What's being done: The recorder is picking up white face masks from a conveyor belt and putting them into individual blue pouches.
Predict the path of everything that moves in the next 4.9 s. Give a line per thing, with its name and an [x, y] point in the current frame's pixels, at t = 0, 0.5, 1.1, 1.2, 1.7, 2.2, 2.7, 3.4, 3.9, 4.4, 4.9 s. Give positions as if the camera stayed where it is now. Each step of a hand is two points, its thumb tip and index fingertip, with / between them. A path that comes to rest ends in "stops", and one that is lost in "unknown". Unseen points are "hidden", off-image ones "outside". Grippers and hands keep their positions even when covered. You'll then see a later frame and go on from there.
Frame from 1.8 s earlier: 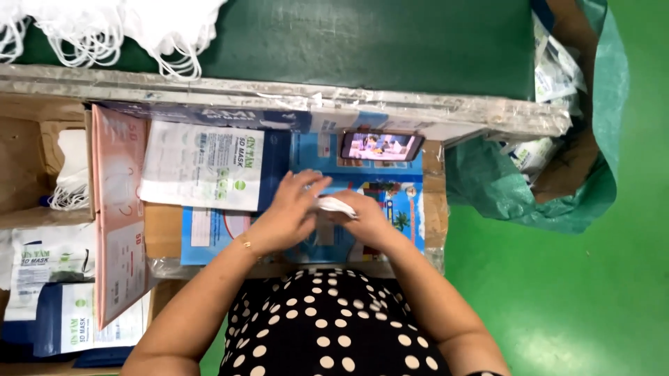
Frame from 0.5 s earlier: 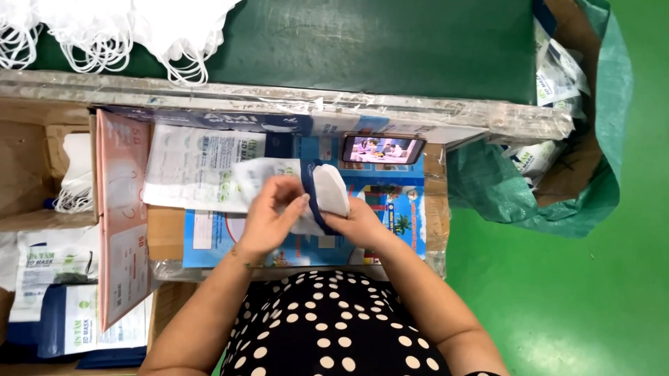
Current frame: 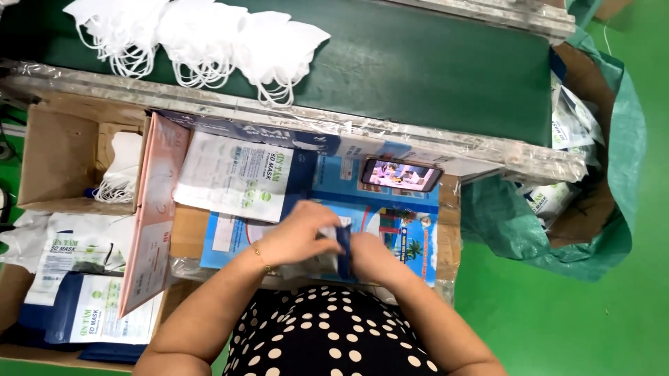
stack of white face masks: [277, 50] [277, 50] [327, 30] [344, 30] [374, 207] [371, 220] [374, 224] [377, 229] [366, 227] [344, 220] [373, 203]
blue and white mask pouch: [317, 252] [327, 248] [505, 100] stops
blue and white mask pouch: [243, 178] [243, 178] [243, 178] [243, 178] [243, 178] [243, 178] [243, 178] [243, 178] [257, 182] [316, 196] [331, 195]
left hand: [338, 246]/[335, 226] [340, 232]/[336, 227] [313, 60]/[311, 28] [328, 70]/[332, 46] [326, 237]/[323, 173] [334, 242]/[340, 185] [331, 240]/[348, 207] [315, 220]/[330, 194] [289, 188]/[282, 180] [320, 230]/[318, 218] [321, 223]/[318, 214]
right hand: [343, 259]/[338, 251] [349, 234]/[347, 230] [434, 209]/[425, 195] [421, 212]/[413, 200] [357, 232]/[366, 206] [347, 240]/[357, 215] [342, 243]/[359, 208] [362, 245]/[357, 231] [360, 241]/[354, 224] [330, 226]/[326, 217] [345, 210]/[350, 199]

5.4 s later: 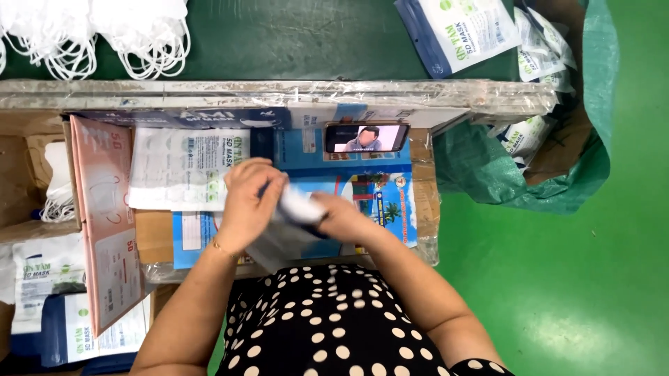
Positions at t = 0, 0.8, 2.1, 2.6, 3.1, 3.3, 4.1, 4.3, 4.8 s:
stack of white face masks: [141, 29] [141, 29] outside [336, 166] [318, 195] [315, 192] [428, 270] [336, 202] [299, 209]
blue and white mask pouch: [282, 228] [289, 214] [532, 49] stops
blue and white mask pouch: [197, 168] [197, 168] [197, 168] [197, 168] [197, 168] [197, 168] [198, 168] [198, 171] [254, 181]
left hand: [286, 183]/[283, 178] [273, 173]/[268, 180] [271, 33]/outside [324, 190]/[332, 169] [301, 209]/[312, 165] [300, 196]/[308, 159] [266, 177]/[256, 151] [260, 175]/[253, 156] [291, 200]/[280, 198]
right hand: [311, 229]/[303, 218] [307, 230]/[310, 195] [430, 156]/[424, 141] [351, 184]/[357, 154] [317, 214]/[323, 172] [311, 220]/[317, 175] [425, 228]/[388, 244] [354, 194]/[351, 194] [310, 211]/[312, 195]

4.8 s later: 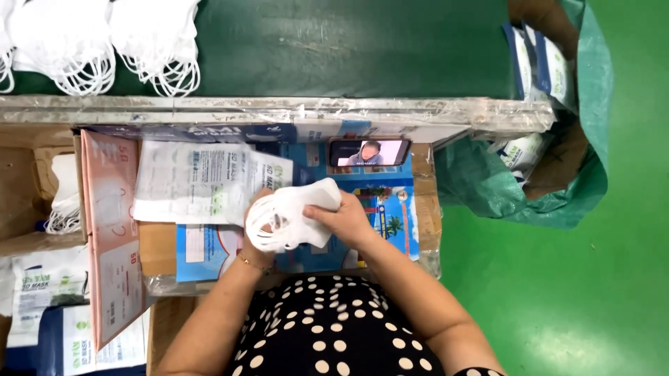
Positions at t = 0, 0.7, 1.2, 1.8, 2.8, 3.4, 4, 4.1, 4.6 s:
stack of white face masks: [157, 37] [157, 37] [157, 37] [157, 37] [312, 207] [316, 209] [337, 196] [330, 193] [309, 210]
blue and white mask pouch: [251, 186] [296, 242] [294, 232] [329, 173] [525, 58] stops
blue and white mask pouch: [183, 182] [183, 182] [183, 182] [183, 182] [183, 182] [183, 182] [188, 179] [191, 180] [250, 178]
left hand: [288, 204]/[278, 203] [308, 227]/[306, 206] [303, 216]/[299, 205] [282, 154]/[279, 141] [304, 229]/[299, 168] [312, 219]/[319, 181] [256, 179]/[248, 167] [256, 173]/[247, 171] [297, 212]/[289, 204]
right hand: [307, 215]/[310, 200] [328, 237]/[320, 228] [319, 226]/[312, 217] [379, 178]/[375, 180] [315, 228]/[327, 174] [312, 223]/[312, 197] [351, 197]/[349, 191] [336, 210]/[335, 191] [314, 204]/[322, 191]

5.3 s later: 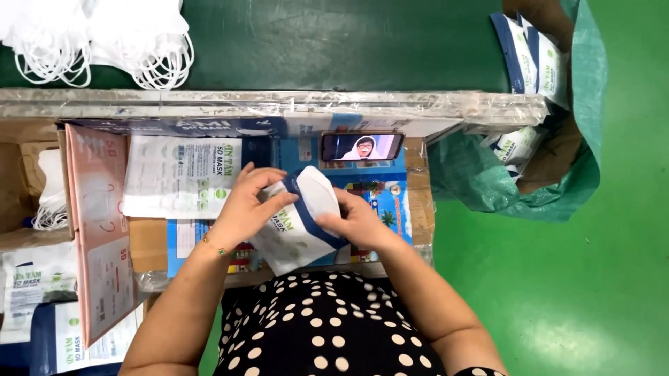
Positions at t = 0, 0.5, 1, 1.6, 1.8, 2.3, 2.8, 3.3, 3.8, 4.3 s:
stack of white face masks: [144, 37] [144, 37] [144, 37] [139, 4] [223, 35] [310, 199] [318, 196] [316, 198] [321, 212] [305, 197]
blue and white mask pouch: [293, 228] [293, 231] [301, 226] [528, 52] stops
left hand: [292, 197]/[289, 181] [298, 215]/[295, 212] [290, 204]/[291, 203] [164, 37]/outside [218, 66]/[218, 45] [292, 216]/[283, 157] [303, 215]/[310, 168] [301, 219]/[313, 170] [258, 186]/[257, 165] [256, 181]/[248, 168]
right hand: [321, 219]/[316, 195] [316, 224]/[308, 194] [323, 219]/[326, 218] [395, 173]/[386, 166] [376, 177]/[378, 156] [322, 221]/[331, 176] [316, 211]/[316, 189] [309, 226]/[319, 181] [346, 226]/[336, 211] [334, 208]/[319, 189]

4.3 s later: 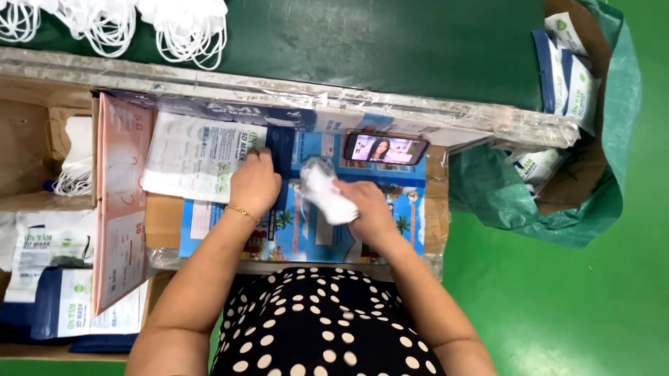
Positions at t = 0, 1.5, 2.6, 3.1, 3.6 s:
stack of white face masks: [186, 23] [186, 23] [186, 23] outside [350, 167]
blue and white mask pouch: [215, 159] [311, 231] [460, 111] [546, 57] [546, 57]
left hand: [272, 172]/[266, 159] [314, 207]/[313, 200] [247, 93]/[220, 52] outside [305, 190]/[303, 148]
right hand: [349, 208]/[336, 187] [321, 228]/[322, 214] [419, 166]/[408, 152] [349, 189]/[351, 178] [350, 187]/[351, 168]

